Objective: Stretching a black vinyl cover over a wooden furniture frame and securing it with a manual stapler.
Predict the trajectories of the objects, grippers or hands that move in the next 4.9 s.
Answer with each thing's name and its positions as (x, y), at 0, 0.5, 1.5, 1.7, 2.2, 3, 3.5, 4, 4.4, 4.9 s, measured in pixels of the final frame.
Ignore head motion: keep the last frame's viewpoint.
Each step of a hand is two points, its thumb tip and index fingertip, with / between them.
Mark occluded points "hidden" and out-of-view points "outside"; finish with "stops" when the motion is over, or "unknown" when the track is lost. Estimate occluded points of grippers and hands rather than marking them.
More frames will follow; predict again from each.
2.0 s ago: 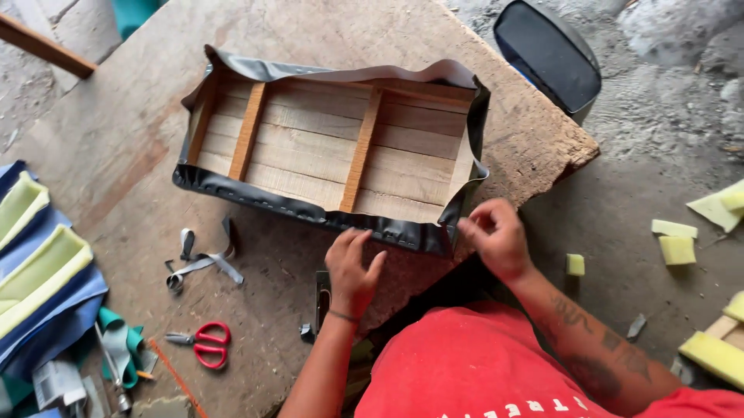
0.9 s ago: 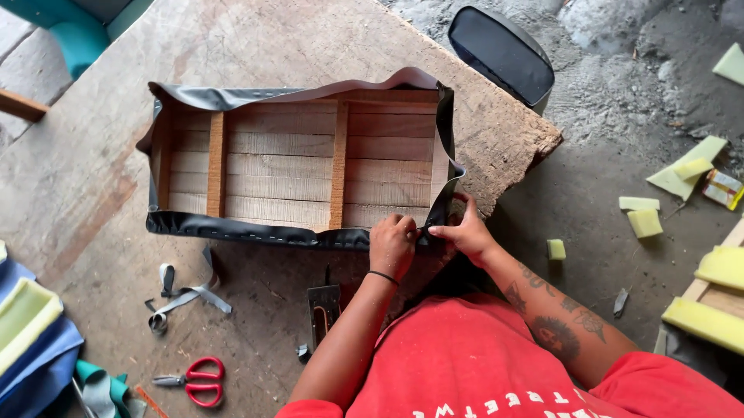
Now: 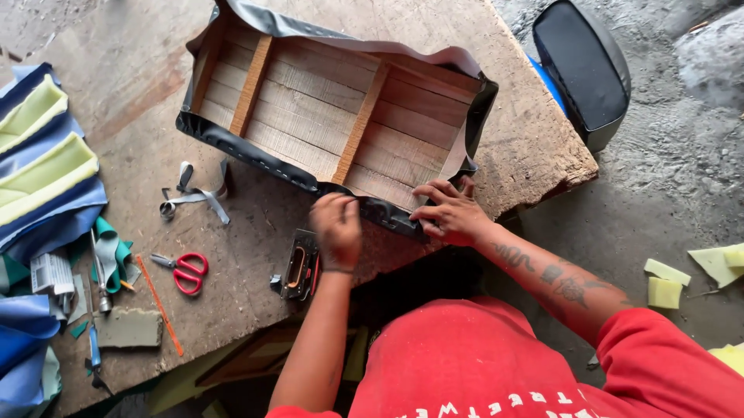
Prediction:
metal manual staple gun: (300, 267) (309, 254) (393, 245) (395, 252) (404, 258) (417, 247) (419, 250) (421, 242) (392, 262) (256, 280)
left hand: (354, 204)/(351, 203) (322, 279)/(296, 258) (394, 262)/(388, 263) (397, 273)/(390, 267) (407, 278)/(400, 272) (423, 269)/(416, 267) (418, 273)/(418, 270) (422, 265)/(417, 263) (398, 276)/(394, 267) (282, 287)/(269, 287)
right hand: (423, 222)/(419, 217) (423, 219)/(418, 216) (421, 218)/(418, 217) (421, 216)/(418, 216) (420, 215)/(416, 214) (414, 218)/(408, 205) (411, 210)/(408, 200) (421, 199)/(409, 198) (424, 195)/(409, 186) (417, 219)/(406, 190)

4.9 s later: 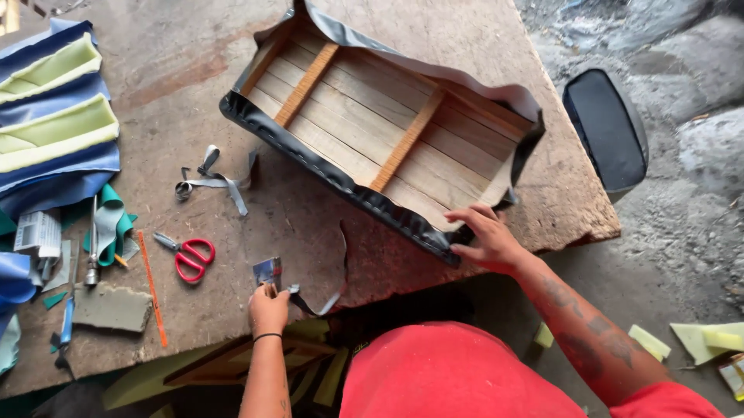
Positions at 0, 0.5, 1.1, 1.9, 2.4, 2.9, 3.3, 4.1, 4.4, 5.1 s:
wooden frame with black vinyl cover: (381, 136) (366, 126) (380, 104) (435, 155) (451, 156) (460, 135) (488, 96) (520, 82) (528, 77) (526, 79)
left hand: (292, 293)/(277, 289) (239, 192)/(232, 186) (248, 133)/(251, 137) (341, 248)/(331, 226) (413, 276)/(423, 256) (458, 236)/(463, 222) (577, 159)/(568, 147) (638, 147)/(622, 137) (659, 136)/(635, 134) (649, 139)/(623, 125)
right hand: (452, 249)/(447, 218) (439, 273)/(446, 262) (470, 196)/(485, 184) (383, 241)/(387, 220) (456, 299)/(485, 274) (503, 279)/(503, 285) (614, 208)/(624, 230) (669, 198)/(677, 211) (663, 157)/(673, 184) (713, 191)/(717, 222)

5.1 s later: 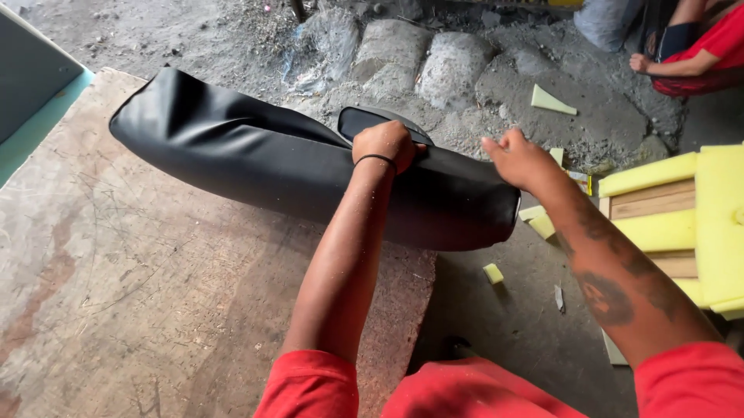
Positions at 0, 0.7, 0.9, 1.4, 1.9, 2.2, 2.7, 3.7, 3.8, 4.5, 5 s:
wooden frame with black vinyl cover: (316, 168) (309, 167) (307, 170) (304, 172) (309, 191) (314, 183) (317, 182) (322, 184) (319, 188) (327, 268) (323, 266)
metal manual staple gun: outside outside outside outside outside outside outside outside outside outside (305, 389)
left hand: (424, 145)/(401, 145) (423, 154)/(404, 154) (420, 155)/(401, 155) (417, 163)/(402, 163) (380, 151)/(367, 151) (375, 212)/(335, 206) (414, 176)/(370, 155) unknown
right hand: (481, 141)/(499, 150) (471, 146)/(468, 147) (447, 142)/(441, 163) (414, 181)/(434, 202) (414, 180)/(432, 197) (400, 180)/(411, 192) (404, 172)/(412, 182) (409, 195)/(401, 188) (402, 192)/(400, 197) (364, 335)/(381, 333) (368, 338)/(373, 334)

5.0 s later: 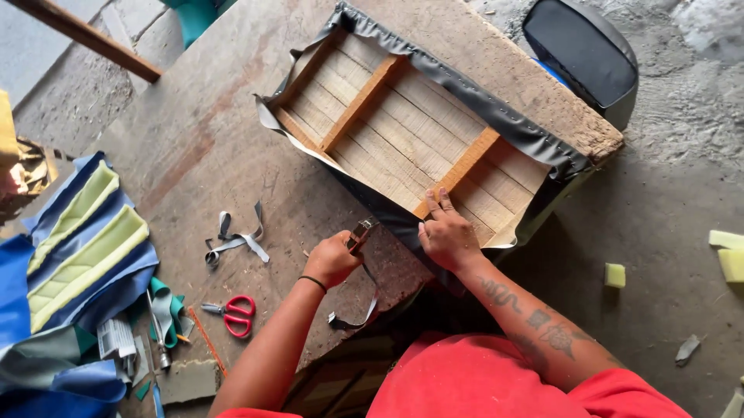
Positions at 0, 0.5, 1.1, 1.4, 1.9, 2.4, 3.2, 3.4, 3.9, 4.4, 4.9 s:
metal manual staple gun: (358, 238) (361, 235) (374, 245) (379, 254) (378, 251) (385, 257) (404, 278) (403, 283) (410, 292) (418, 296) (419, 297)
left hand: (365, 256)/(352, 257) (358, 253)/(358, 254) (383, 259)/(374, 263) (382, 275)/(374, 273) (386, 265)/(377, 268) (393, 271)/(385, 274) (413, 288)/(402, 290) (411, 299)/(405, 295) (418, 310)/(410, 307) (427, 309)/(417, 308) (430, 310)/(418, 310)

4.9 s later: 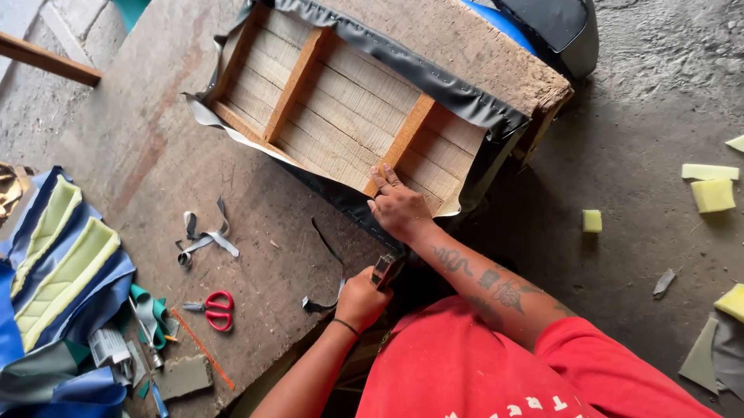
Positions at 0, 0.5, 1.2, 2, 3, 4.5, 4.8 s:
wooden frame with black vinyl cover: (355, 116) (355, 115) (354, 117) (353, 118) (347, 125) (330, 121) (320, 109)
metal manual staple gun: (385, 272) (388, 279) (389, 285) (400, 280) (284, 274) (232, 266) (232, 266)
left hand: (391, 285)/(381, 286) (393, 299)/(388, 293) (398, 300)/(388, 298) (409, 293)/(395, 293) (308, 284)/(304, 285) (285, 156)/(278, 153) (308, 173)/(301, 174)
right hand: (368, 202)/(381, 205) (367, 201)/(380, 205) (367, 203)/(381, 205) (368, 204)/(382, 208) (371, 204)/(391, 215) (412, 166)/(420, 168) (352, 173)/(353, 144)

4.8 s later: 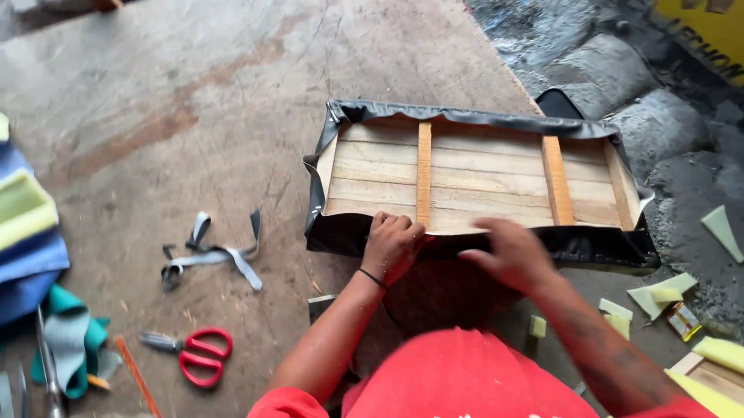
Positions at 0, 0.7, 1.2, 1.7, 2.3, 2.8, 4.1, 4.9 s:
wooden frame with black vinyl cover: (477, 186) (524, 250) (487, 222) (479, 220) (471, 229) (469, 228) (453, 224) (450, 225)
left hand: (426, 238)/(418, 237) (376, 180)/(358, 194) (377, 191)/(337, 154) (344, 182)/(334, 177) (305, 150)/(311, 160) (321, 148)/(323, 152) (288, 160)/(291, 166) (399, 216)/(351, 203)
right hand: (467, 253)/(475, 226) (462, 221)/(457, 208) (398, 172)/(398, 187) (392, 192)/(387, 174) (388, 175)/(389, 190) (377, 178)/(392, 191) (331, 172)/(348, 187) (333, 176)/(343, 187)

